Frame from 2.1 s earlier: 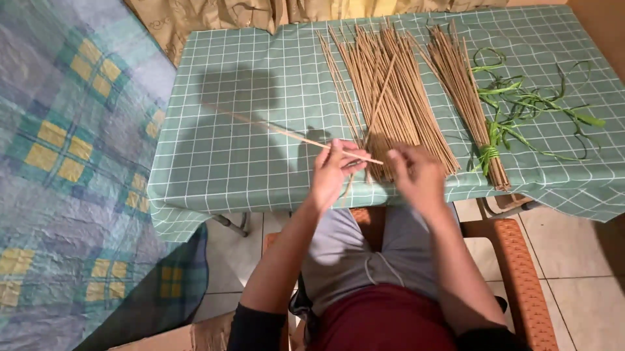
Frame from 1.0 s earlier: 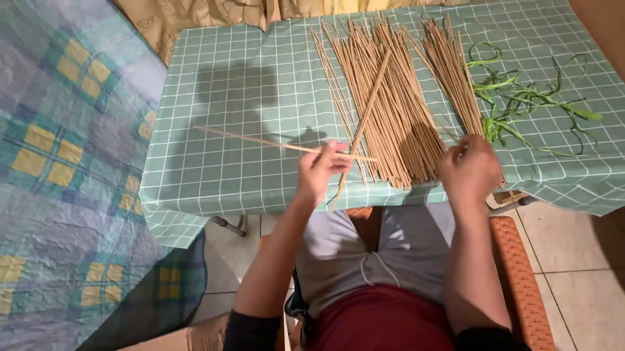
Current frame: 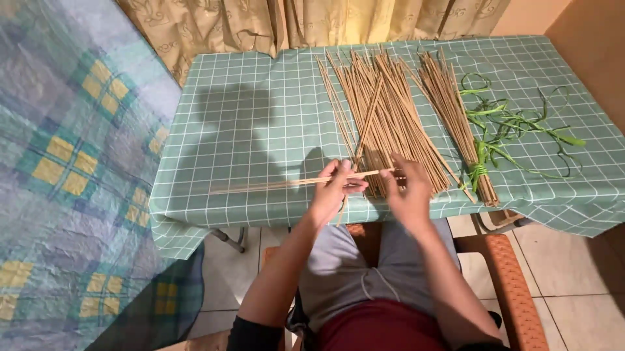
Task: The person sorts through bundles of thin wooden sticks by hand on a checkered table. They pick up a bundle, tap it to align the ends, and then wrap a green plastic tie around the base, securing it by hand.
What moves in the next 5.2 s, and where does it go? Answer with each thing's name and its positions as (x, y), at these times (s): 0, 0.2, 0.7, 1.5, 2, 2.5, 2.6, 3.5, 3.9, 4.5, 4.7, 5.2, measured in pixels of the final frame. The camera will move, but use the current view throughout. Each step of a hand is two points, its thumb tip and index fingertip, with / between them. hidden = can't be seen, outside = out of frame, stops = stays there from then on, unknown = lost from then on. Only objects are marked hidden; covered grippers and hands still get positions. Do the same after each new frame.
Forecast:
bunch of thin wooden sticks: (301, 181) (295, 177) (293, 177) (292, 175) (294, 175) (296, 173) (296, 173) (290, 175) (277, 174) (276, 171) (280, 172) (316, 139)
left hand: (347, 161)/(348, 171) (345, 161)/(346, 173) (349, 165)/(352, 168) (342, 159)/(349, 171) (346, 161)/(353, 176) (346, 165)/(353, 179) (347, 165)/(354, 179) (355, 166)/(364, 160) (339, 160)/(348, 169) (329, 156)/(343, 169) (330, 158)/(344, 173) (330, 156)/(342, 178)
right hand: (384, 171)/(392, 156) (376, 177)/(374, 169) (396, 171)/(392, 167) (405, 189)/(411, 188) (448, 158)/(444, 159) (503, 155)/(504, 158) (509, 157)/(512, 161) (421, 164)/(420, 167) (392, 173)/(382, 174) (409, 171)/(416, 172) (413, 180)/(415, 181) (408, 178)/(414, 179)

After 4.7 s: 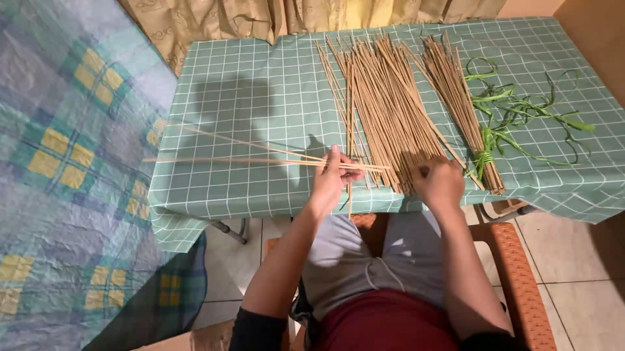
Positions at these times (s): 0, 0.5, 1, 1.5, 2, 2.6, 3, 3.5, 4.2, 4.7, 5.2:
bunch of thin wooden sticks: (281, 162) (318, 128) (321, 124) (336, 120) (344, 113) (401, 109) (341, 95) (341, 97) (342, 97) (346, 106) (334, 107)
left hand: (333, 147)/(347, 163) (333, 145)/(344, 167) (334, 145)/(359, 140) (346, 145)/(355, 150) (353, 130)/(362, 127) (401, 145)/(412, 153) (345, 141)/(355, 151) (346, 139)/(356, 149) (346, 141)/(357, 148) (349, 138)/(366, 145) (347, 142)/(357, 146)
right hand: (416, 169)/(419, 170) (412, 168)/(417, 168) (429, 163)/(430, 157) (434, 167)/(433, 162) (373, 185)/(371, 179) (421, 167)/(411, 158) (387, 178)/(396, 177) (422, 174)/(423, 171) (468, 158)/(467, 159) (356, 192)/(358, 191) (362, 202)/(357, 188)

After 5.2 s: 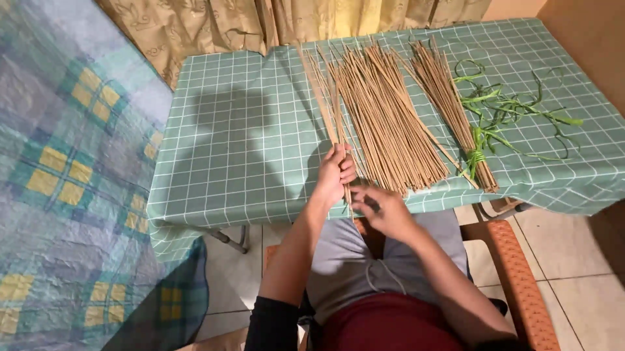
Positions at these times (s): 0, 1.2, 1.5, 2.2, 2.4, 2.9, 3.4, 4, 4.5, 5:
bunch of thin wooden sticks: (325, 112) (339, 107) (340, 104) (339, 105) (341, 108) (332, 114) (337, 110) (337, 99) (336, 97) (343, 108)
left hand: (340, 145)/(350, 149) (343, 144)/(358, 155) (344, 144)/(358, 155) (344, 144)/(362, 150) (345, 143)/(362, 151) (346, 145)/(352, 158) (335, 142)/(352, 157) (335, 141)/(350, 161) (338, 141)/(355, 156) (353, 147)/(358, 158)
right hand: (358, 203)/(351, 190) (372, 178)/(381, 179) (397, 177)/(405, 177) (401, 167)/(397, 167) (365, 182)/(365, 182) (359, 196)/(358, 188) (350, 194)/(356, 190) (401, 173)/(405, 173) (418, 159)/(412, 160) (348, 192)/(355, 191)

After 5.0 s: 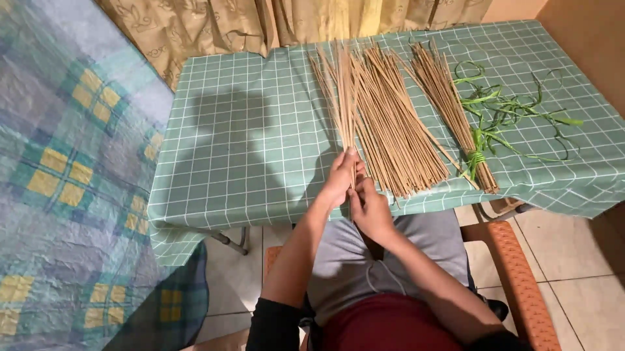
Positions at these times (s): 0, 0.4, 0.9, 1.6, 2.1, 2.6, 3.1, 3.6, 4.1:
bunch of thin wooden sticks: (346, 109) (336, 105) (333, 107) (340, 104) (338, 104) (343, 101) (334, 104) (337, 104) (335, 97)
left hand: (355, 148)/(360, 159) (332, 142)/(354, 155) (340, 144)/(353, 154) (331, 142)/(355, 156) (333, 143)/(355, 157) (344, 144)/(361, 157) (338, 142)/(356, 154) stops
right hand: (350, 193)/(357, 193) (353, 207)/(356, 195) (355, 198)/(363, 190) (385, 187)/(393, 185) (416, 170)/(420, 169) (362, 188)/(362, 186) (353, 205)/(361, 196) (368, 186)/(378, 184) (421, 173)/(424, 173)

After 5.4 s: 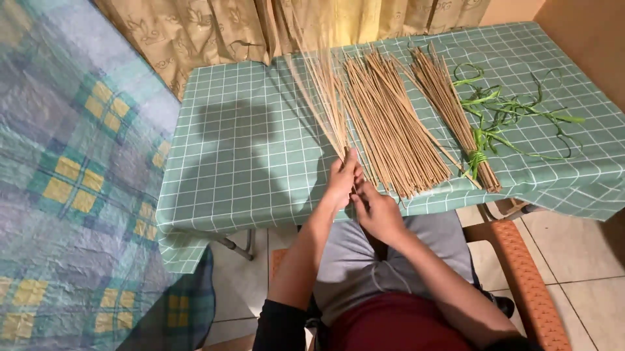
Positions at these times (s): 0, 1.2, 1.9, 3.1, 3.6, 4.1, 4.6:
bunch of thin wooden sticks: (329, 107) (319, 102) (321, 101) (337, 105) (330, 105) (319, 107) (307, 100)
left hand: (353, 146)/(357, 167) (321, 146)/(343, 161) (326, 145)/(344, 162) (355, 150)/(358, 162) (351, 149)/(351, 162) (331, 144)/(342, 163) (309, 142)/(331, 156)
right hand: (354, 201)/(358, 196) (390, 197)/(388, 205) (476, 152)/(471, 161) (357, 200)/(356, 201) (353, 197)/(363, 189) (356, 214)/(360, 184) (348, 189)/(355, 182)

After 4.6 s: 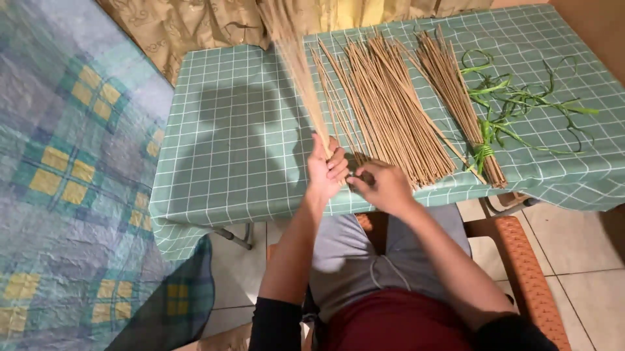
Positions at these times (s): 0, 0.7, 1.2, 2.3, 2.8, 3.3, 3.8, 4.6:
bunch of thin wooden sticks: (306, 88) (332, 86) (342, 93) (319, 91) (325, 90) (324, 91) (328, 96) (315, 94)
left hand: (308, 133)/(331, 148) (333, 140)/(354, 156) (356, 144)/(368, 166) (317, 139)/(348, 158) (323, 138)/(349, 159) (325, 139)/(349, 159) (355, 137)/(362, 154) (328, 137)/(352, 152)
right hand: (348, 183)/(355, 176) (405, 169)/(413, 143) (366, 195)/(370, 170) (397, 161)/(399, 160) (427, 147)/(426, 146) (446, 138)/(443, 135) (366, 181)/(365, 179) (348, 201)/(368, 193)

